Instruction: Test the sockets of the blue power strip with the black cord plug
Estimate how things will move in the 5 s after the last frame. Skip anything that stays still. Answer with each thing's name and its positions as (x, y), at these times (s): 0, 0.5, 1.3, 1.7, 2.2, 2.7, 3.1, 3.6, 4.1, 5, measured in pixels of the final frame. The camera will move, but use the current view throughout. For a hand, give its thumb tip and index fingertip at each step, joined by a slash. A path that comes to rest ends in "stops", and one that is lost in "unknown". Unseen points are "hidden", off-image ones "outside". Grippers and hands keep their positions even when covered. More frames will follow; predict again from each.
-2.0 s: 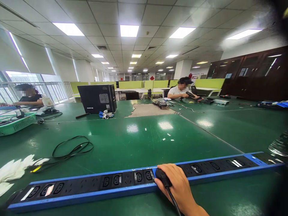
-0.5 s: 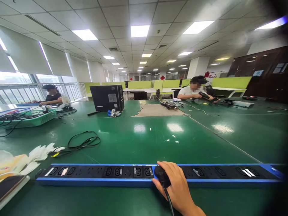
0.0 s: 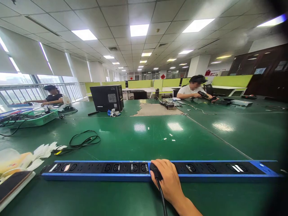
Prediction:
black power cord plug: (155, 170) (155, 168) (124, 154) (123, 167) (124, 170) (123, 173) (125, 173) (126, 168) (99, 160) (74, 167)
right hand: (154, 170)/(151, 162) (159, 175)/(158, 160) (159, 176)/(159, 162) (158, 175)/(159, 162) (159, 176)/(159, 163) (124, 177)/(124, 168) (122, 174)/(123, 169) (150, 165)/(150, 159) (151, 165)/(151, 161) (151, 165)/(151, 161)

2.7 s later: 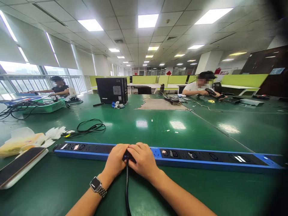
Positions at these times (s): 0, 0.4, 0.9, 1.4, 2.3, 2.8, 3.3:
black power cord plug: (127, 155) (129, 155) (130, 151) (106, 141) (83, 147) (84, 146) (126, 148)
left hand: (125, 156)/(131, 147) (122, 156)/(131, 147) (133, 155)/(132, 146) (112, 141)/(108, 136) (88, 147)/(88, 141) (88, 149)/(87, 142) (131, 148)/(130, 145)
right hand: (129, 158)/(129, 150) (126, 155)/(127, 151) (153, 150)/(153, 146) (154, 150)/(154, 147) stops

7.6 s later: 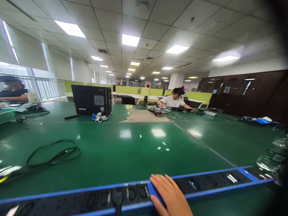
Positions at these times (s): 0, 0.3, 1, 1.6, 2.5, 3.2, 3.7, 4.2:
black power cord plug: (118, 197) (118, 197) (118, 197) (108, 191) (157, 192) (193, 184) (167, 182) (159, 194)
right hand: (153, 196)/(148, 181) (158, 201)/(154, 184) (167, 182)/(160, 175) (177, 174)/(171, 167) (152, 195)/(150, 183) (186, 182)/(180, 176) (167, 179)/(163, 175) (161, 199)/(157, 174)

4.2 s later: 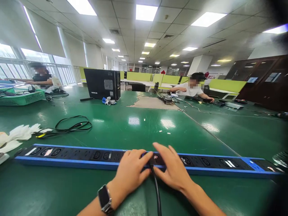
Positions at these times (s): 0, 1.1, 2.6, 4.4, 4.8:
black power cord plug: (150, 161) (151, 156) (183, 159) hidden (185, 156)
left hand: (147, 168)/(150, 154) (151, 156)/(153, 150) (138, 167)/(136, 148) (169, 177)/(163, 150) (139, 168)/(138, 149)
right hand: (152, 165)/(152, 147) (154, 169)/(158, 150) (174, 155)/(174, 156) unknown

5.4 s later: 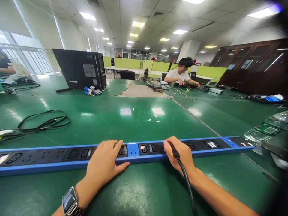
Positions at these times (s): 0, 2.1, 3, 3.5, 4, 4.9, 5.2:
black power cord plug: (174, 151) (195, 137) (176, 149) (169, 151) (189, 131) (210, 128) (172, 146)
left hand: (126, 161)/(123, 142) (162, 161)/(151, 145) stops
right hand: (165, 140)/(167, 146) (175, 130)/(174, 130) (165, 141)/(165, 144) (160, 145)/(163, 148) (176, 124)/(173, 126) (186, 126)/(180, 130) (162, 140)/(163, 144)

